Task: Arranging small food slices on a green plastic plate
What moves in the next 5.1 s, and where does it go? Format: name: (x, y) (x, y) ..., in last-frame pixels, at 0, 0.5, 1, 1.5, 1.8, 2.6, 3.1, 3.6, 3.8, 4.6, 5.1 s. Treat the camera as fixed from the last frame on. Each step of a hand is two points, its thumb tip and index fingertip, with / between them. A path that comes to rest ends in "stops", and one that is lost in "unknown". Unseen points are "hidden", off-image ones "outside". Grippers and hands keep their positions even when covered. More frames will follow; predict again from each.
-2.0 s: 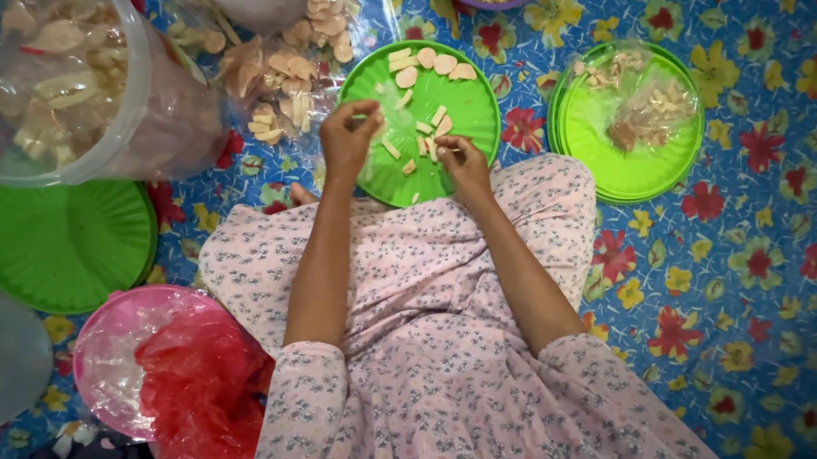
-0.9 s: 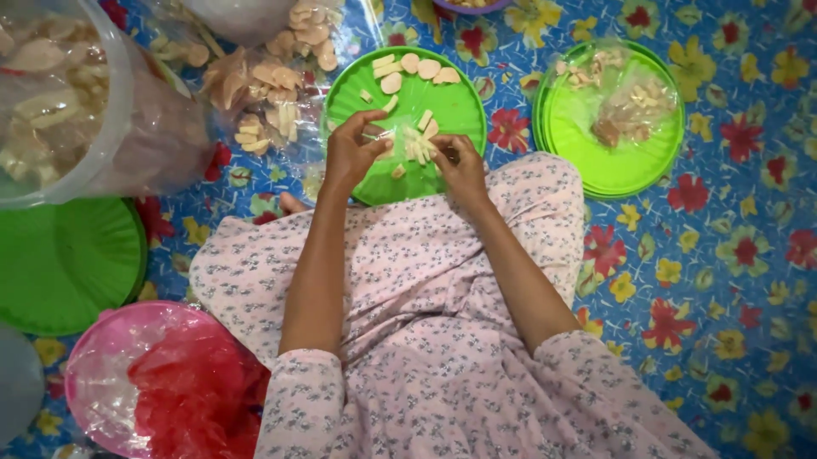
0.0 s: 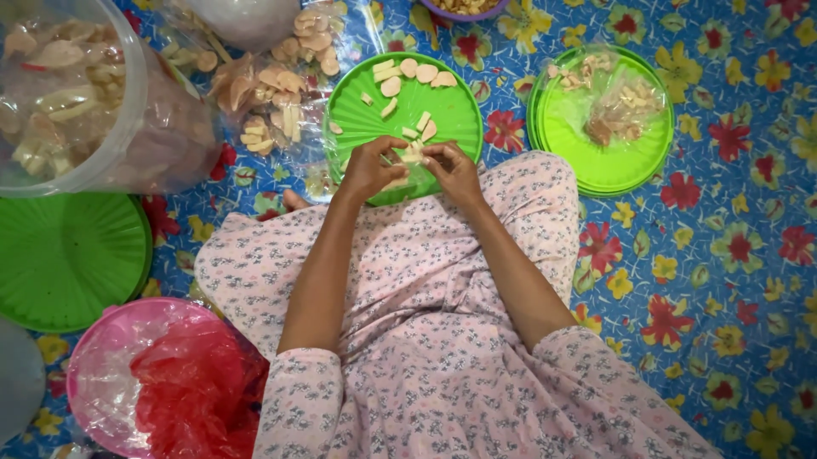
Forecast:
small clear plastic bag: (405, 161) (410, 158) (406, 150) (403, 162) (405, 169) (382, 166) hidden hidden hidden hidden hidden
small clear plastic bag: hidden hidden hidden hidden hidden hidden hidden hidden hidden (329, 124) (378, 149)
left hand: (406, 174)/(409, 146) (412, 166)/(413, 152) (414, 149)/(415, 142) (412, 152)/(410, 143) (412, 159)/(408, 155) (381, 161)/(378, 162) (81, 90)/(80, 84) (301, 128)/(301, 130) (321, 145)/(290, 110) (301, 97)/(301, 98) (346, 119)/(343, 118)
right hand: (421, 161)/(422, 151) (425, 152)/(425, 150) (409, 159)/(417, 134) (411, 157)/(412, 150) (412, 162)/(416, 163) (421, 156)/(420, 153) (418, 161)/(417, 158) (417, 162)/(415, 159) (414, 161)/(412, 157) (411, 157)/(409, 151) (425, 153)/(429, 153)

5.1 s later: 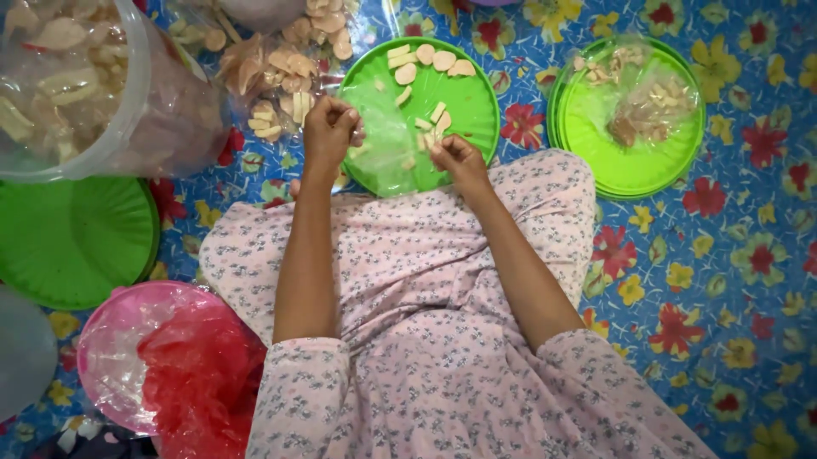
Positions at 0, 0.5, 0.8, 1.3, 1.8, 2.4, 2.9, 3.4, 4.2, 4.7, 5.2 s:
small clear plastic bag: (386, 143) (434, 136) (431, 148) (424, 163) (427, 147) (422, 151) (420, 142) (402, 133) (339, 113) (404, 133) (413, 144)
left hand: (353, 111)/(350, 109) (310, 128)/(284, 107) (364, 134)/(366, 127) (429, 167)/(425, 161) (417, 154)/(415, 149) (422, 149)/(418, 148) (402, 131)/(407, 120) (392, 131)/(387, 115) (326, 108)/(320, 97) (394, 136)/(391, 121) (403, 142)/(404, 125)
right hand: (434, 149)/(438, 149) (446, 146)/(445, 144) (436, 154)/(436, 150) (422, 171)/(426, 165) (435, 147)/(439, 148) (431, 153)/(423, 150) (434, 148)/(432, 145) (437, 150)/(433, 137) (370, 158)/(375, 160) (440, 146)/(441, 134) (427, 145)/(427, 132)

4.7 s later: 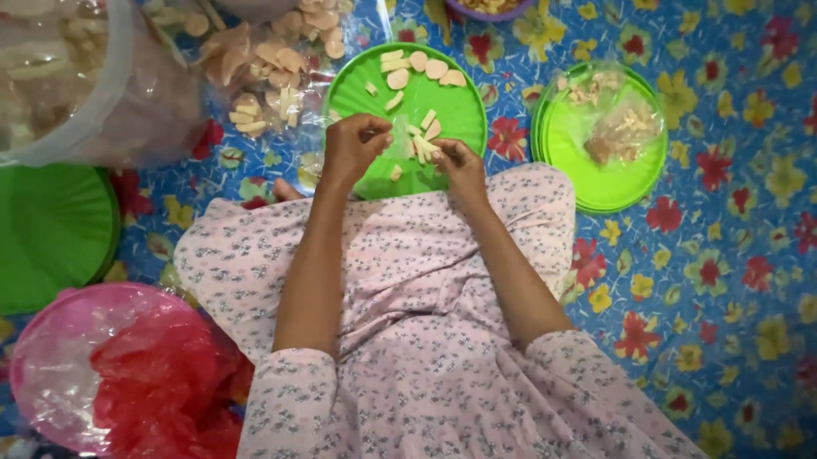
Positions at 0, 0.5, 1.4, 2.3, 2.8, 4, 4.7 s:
small clear plastic bag: (400, 138) (406, 149) (401, 137) (412, 160) (412, 161) (393, 117) (404, 137)
left hand: (389, 140)/(387, 124) (396, 146)/(399, 130) (390, 134)/(390, 118) (412, 162)/(416, 143) (403, 164)/(413, 148) (381, 115)/(379, 102) (392, 137)/(394, 124)
right hand: (433, 153)/(434, 141) (420, 151)/(420, 138) (423, 142)/(426, 132) (419, 158)/(424, 150) (428, 161)/(430, 153) (416, 131)/(415, 115) (419, 146)/(420, 132)

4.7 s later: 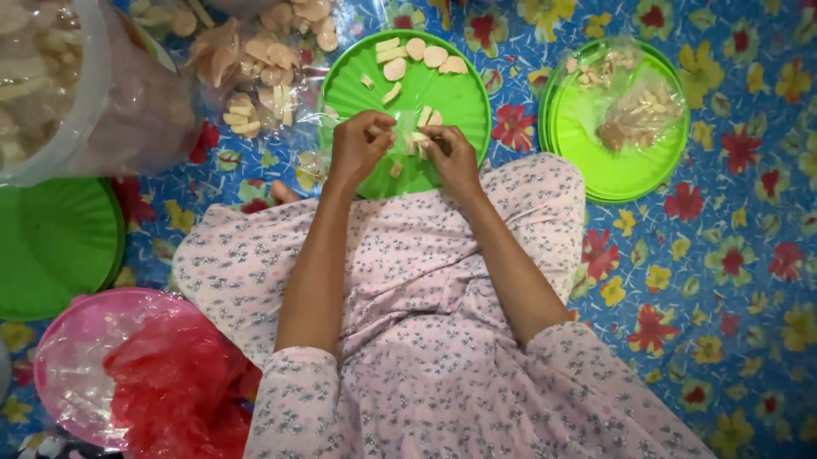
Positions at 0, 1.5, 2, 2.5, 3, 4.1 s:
small clear plastic bag: (405, 135) (409, 160) (411, 150) (411, 146) (415, 139) (366, 103)
left hand: (391, 136)/(393, 122) (411, 164)/(394, 101) (417, 157)/(414, 102) (415, 149)/(406, 104) (413, 145)/(391, 81) (360, 118)/(350, 104)
right hand: (421, 143)/(420, 129) (416, 161)/(420, 147) (414, 147)/(418, 139) (425, 134)/(429, 133) (426, 148)/(442, 122) (427, 138)/(425, 121)

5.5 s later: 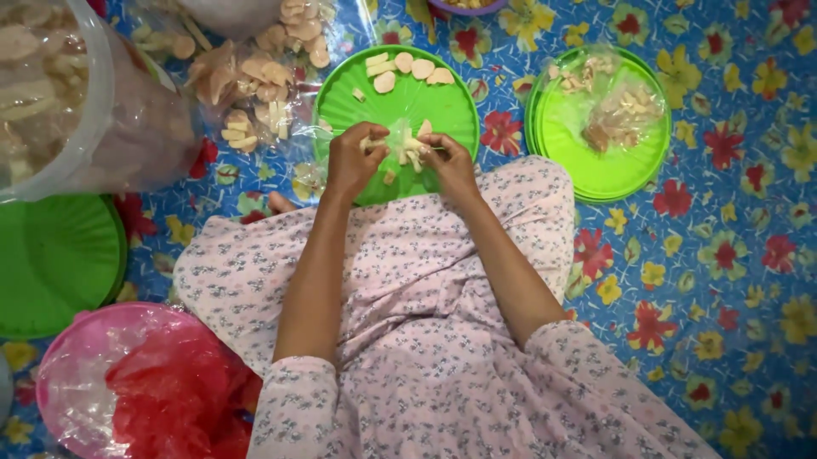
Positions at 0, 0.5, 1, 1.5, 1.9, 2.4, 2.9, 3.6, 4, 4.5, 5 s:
small clear plastic bag: (400, 143) (404, 158) (405, 164) (406, 162) (402, 145) (404, 144) (395, 166) (399, 176) (392, 181) (319, 120) hidden
left hand: (388, 151)/(388, 132) (400, 172)/(397, 127) (406, 174)/(409, 135) (406, 165)/(402, 128) (403, 158)/(395, 116) (398, 148)/(385, 106) (402, 163)/(397, 138) (405, 170)/(398, 164) (396, 163)/(389, 164) (300, 101)/(302, 95) (197, 73)/(186, 70)
right hand: (418, 148)/(418, 137) (417, 159)/(417, 146) (414, 160)/(421, 152) (414, 158)/(420, 155) (406, 152)/(418, 137) (418, 142)/(428, 125) (410, 162)/(414, 138) (401, 177)/(406, 173) (402, 172)/(411, 177) (418, 152)/(416, 154) (413, 150)/(413, 152)

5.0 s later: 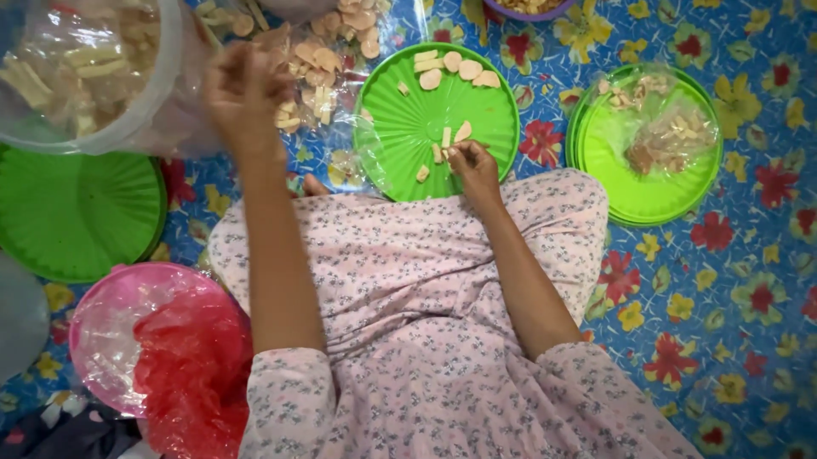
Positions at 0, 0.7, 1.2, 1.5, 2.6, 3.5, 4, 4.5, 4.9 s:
small clear plastic bag: hidden (369, 153) (376, 144) (404, 158) (438, 157) (440, 159) (441, 165) (446, 164) (428, 145)
left hand: (259, 52)/(249, 48) (368, 136)/(382, 131) (365, 135)/(369, 129) (386, 141)/(383, 134) (413, 148)/(409, 119) (430, 153)/(424, 152) (441, 157)/(436, 155) (440, 177)/(445, 151) (419, 149)/(420, 136)
right hand: (451, 151)/(450, 153) (455, 148)/(454, 154) (424, 179)/(426, 157) (429, 173)/(432, 170) (449, 159)/(449, 155) (445, 150)/(451, 152) (440, 165)/(436, 165) (453, 177)/(447, 180) (448, 158)/(445, 147)

